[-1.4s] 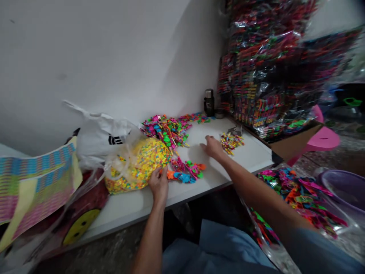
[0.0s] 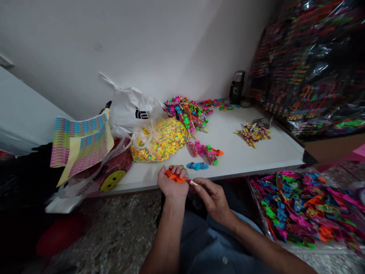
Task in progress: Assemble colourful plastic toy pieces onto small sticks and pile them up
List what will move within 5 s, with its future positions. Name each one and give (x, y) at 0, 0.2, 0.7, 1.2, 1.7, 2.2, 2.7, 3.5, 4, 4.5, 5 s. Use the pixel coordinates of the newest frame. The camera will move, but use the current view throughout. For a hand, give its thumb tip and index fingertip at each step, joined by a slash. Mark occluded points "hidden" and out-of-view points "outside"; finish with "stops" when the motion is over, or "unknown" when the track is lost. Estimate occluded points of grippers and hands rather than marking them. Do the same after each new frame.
orange plastic toy piece: (176, 177) (177, 177) (180, 180) (183, 178) (185, 177) hidden hidden hidden hidden hidden hidden
blue plastic toy piece: (197, 166) (197, 166) (197, 166) (197, 166) (197, 166) (197, 166) (204, 164) (174, 167) (195, 170) (197, 173) (173, 177)
small patterned stick: hidden hidden hidden hidden hidden hidden hidden hidden (229, 145) (210, 168) (196, 180)
left hand: (165, 166)/(170, 171) (167, 165)/(171, 170) (172, 160)/(173, 172) (177, 161)/(180, 174) (180, 160)/(182, 172) (192, 164)/(192, 156) (197, 168)/(197, 165) (176, 161)/(182, 161) (194, 163)/(201, 172) (191, 170)/(195, 163) (161, 165)/(168, 170)
right hand: (197, 189)/(192, 183) (197, 190)/(191, 182) (197, 192)/(190, 182) (200, 193)/(194, 184) (202, 191)/(195, 183) (212, 119)/(212, 115) (253, 138)/(256, 140) (241, 141)/(243, 142) (233, 148)/(231, 147) (208, 168)/(209, 175) (200, 185)/(197, 190)

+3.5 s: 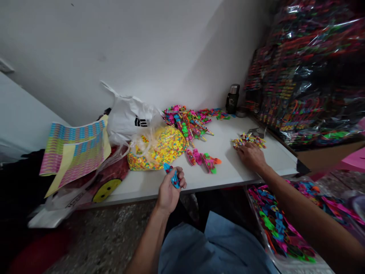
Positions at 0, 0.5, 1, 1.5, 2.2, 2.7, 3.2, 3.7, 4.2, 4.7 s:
blue plastic toy piece: (173, 177) (195, 179) (197, 183) (172, 187) (176, 190) (179, 189) (194, 128) (202, 129) (212, 131) (212, 131)
pink plastic toy piece: (190, 156) (190, 156) (190, 156) (190, 156) (190, 156) (190, 156) (189, 154) (187, 152) (175, 167) (180, 174)
small patterned stick: hidden (227, 154) (208, 177) (195, 190) (191, 196) (193, 198) (204, 134) hidden hidden hidden
small patterned stick: hidden hidden hidden hidden hidden hidden hidden hidden (218, 168) (193, 182)
left hand: (175, 170)/(181, 170) (193, 172)/(199, 181) (190, 179)/(194, 172) (160, 174)/(166, 179) (167, 175)/(172, 181) (172, 175)/(177, 182) unknown
right hand: (238, 150)/(240, 151) (231, 157)/(229, 156) (206, 177)/(207, 185) (199, 195)/(195, 200) (194, 202)/(191, 208) (196, 204)/(195, 214) (199, 138)/(201, 143) (246, 148)/(248, 149) (222, 172)/(220, 170) (195, 187)/(192, 185)

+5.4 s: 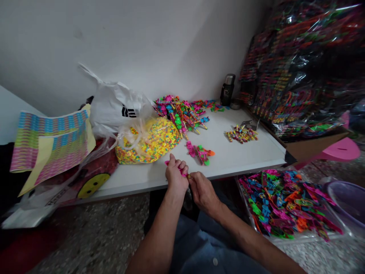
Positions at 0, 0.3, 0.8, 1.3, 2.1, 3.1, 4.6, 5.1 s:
pink plastic toy piece: (179, 169) (182, 141) hidden hidden hidden hidden hidden hidden
light pink plastic toy piece: (191, 149) (190, 147) (188, 144) (182, 147) (183, 161) (170, 178) hidden hidden
pink plastic toy piece: hidden hidden hidden (197, 157) (197, 157) (197, 157) (197, 157) (186, 155)
small patterned stick: (189, 177) (193, 150) hidden hidden hidden hidden hidden hidden
small patterned stick: hidden hidden hidden (219, 134) (196, 161) (184, 181) hidden hidden
left hand: (173, 153)/(175, 164) (167, 143)/(176, 145) (193, 144)/(186, 146) (188, 149)/(186, 142) (183, 159)/(184, 153) (159, 162)/(164, 170) (197, 148)/(190, 150) (187, 145)/(184, 149)
right hand: (191, 183)/(188, 182) (191, 147)/(190, 145) (230, 131)/(233, 133) (218, 135)/(217, 136) (194, 159)/(198, 166) (185, 186)/(183, 190) (216, 121)/(217, 117) (225, 131)/(225, 131)

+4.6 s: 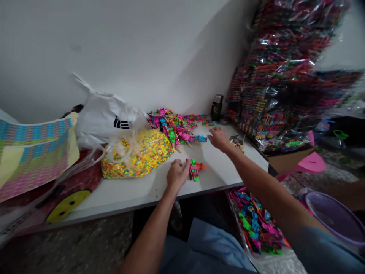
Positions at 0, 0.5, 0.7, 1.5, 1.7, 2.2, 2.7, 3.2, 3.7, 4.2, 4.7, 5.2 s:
pink plastic toy piece: (190, 172) (178, 167) (168, 170) (161, 179) (161, 181) (162, 182) (163, 183) (165, 183) (166, 164) hidden hidden hidden
green and pink plastic toy piece: (194, 170) (194, 170) (194, 170) (194, 170) (194, 170) (194, 170) (194, 170) (194, 170) (194, 170) (194, 170) (191, 169) (187, 181)
small blue-tipped stick: hidden hidden hidden (187, 183) (183, 186) (177, 189) (179, 191) (179, 192) (179, 173) hidden hidden hidden
small patterned stick: hidden hidden hidden (212, 151) (212, 151) (212, 151) (212, 151) (212, 151) (212, 151) (211, 149) (211, 148) (197, 174)
left hand: (189, 160)/(183, 162) (180, 157)/(176, 162) (163, 159)/(165, 163) (154, 168)/(156, 172) (150, 169)/(156, 173) (149, 170)/(155, 176) (150, 169)/(157, 175) (154, 166)/(161, 173) (149, 158)/(163, 159) unknown
right hand: (207, 134)/(208, 131) (215, 143)/(215, 143) (213, 145)/(211, 143) (194, 174)/(191, 174) (190, 177)/(190, 178) (180, 197)/(176, 193) (182, 197)/(178, 195) (183, 198)/(179, 195) (183, 176)/(182, 179) (209, 144)/(209, 141) (212, 149)/(211, 150) (196, 171)/(197, 176)

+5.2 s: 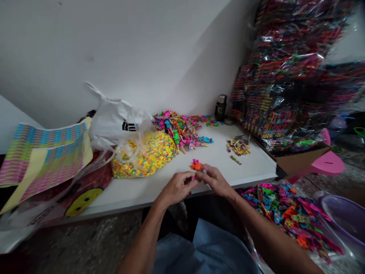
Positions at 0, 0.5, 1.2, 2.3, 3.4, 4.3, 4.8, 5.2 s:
green and pink plastic toy piece: (189, 180) (154, 214) (153, 226) (155, 224) hidden hidden hidden hidden
orange plastic toy piece: (197, 167) (197, 167) (197, 167) (197, 167) (197, 167) (203, 167) (177, 180) (166, 193)
small patterned stick: (201, 174) (188, 194) (180, 213) (183, 215) hidden hidden hidden hidden
small yellow patterned stick: (236, 160) (236, 160) (236, 160) (236, 160) (236, 160) (216, 174) (201, 184) (185, 200)
left hand: (197, 181)/(199, 182) (161, 181)/(172, 193) (152, 190)/(161, 197) (152, 192)/(163, 199) (172, 171)/(169, 169) (203, 170)/(204, 165) (180, 168)/(179, 169) (157, 175)/(161, 183)
right hand: (200, 172)/(201, 177) (185, 193)/(185, 202) (184, 218)/(182, 221) (186, 215)/(187, 226) unknown

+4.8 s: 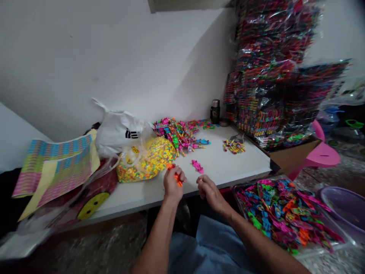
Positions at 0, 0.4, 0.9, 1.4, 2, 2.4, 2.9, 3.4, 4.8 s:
orange plastic toy piece: (176, 176) (167, 188) (171, 190) (174, 192) (176, 193) (180, 161) (183, 134) stops
pink plastic toy piece: (197, 166) (197, 166) (197, 166) (197, 166) (197, 166) (197, 166) (197, 166) (196, 162) (166, 184)
small yellow patterned stick: (199, 180) (185, 193) (184, 195) (186, 196) (187, 198) (189, 168) hidden hidden hidden
small patterned stick: hidden hidden hidden hidden hidden hidden hidden (221, 153) (182, 191)
left hand: (179, 166)/(178, 168) (159, 174)/(162, 181) (163, 177)/(166, 184) (164, 178)/(168, 185) (168, 181)/(171, 189) (165, 162)/(174, 162) (188, 162)/(187, 165) (199, 167)/(195, 165) (155, 169)/(159, 174)
right hand: (200, 180)/(198, 185) (188, 196)/(187, 203) (186, 199)/(184, 204) (188, 202)/(186, 204) (188, 203)/(187, 206) (188, 167)/(187, 171) (220, 145)/(222, 144) (221, 156)/(220, 156) (185, 196)/(183, 197)

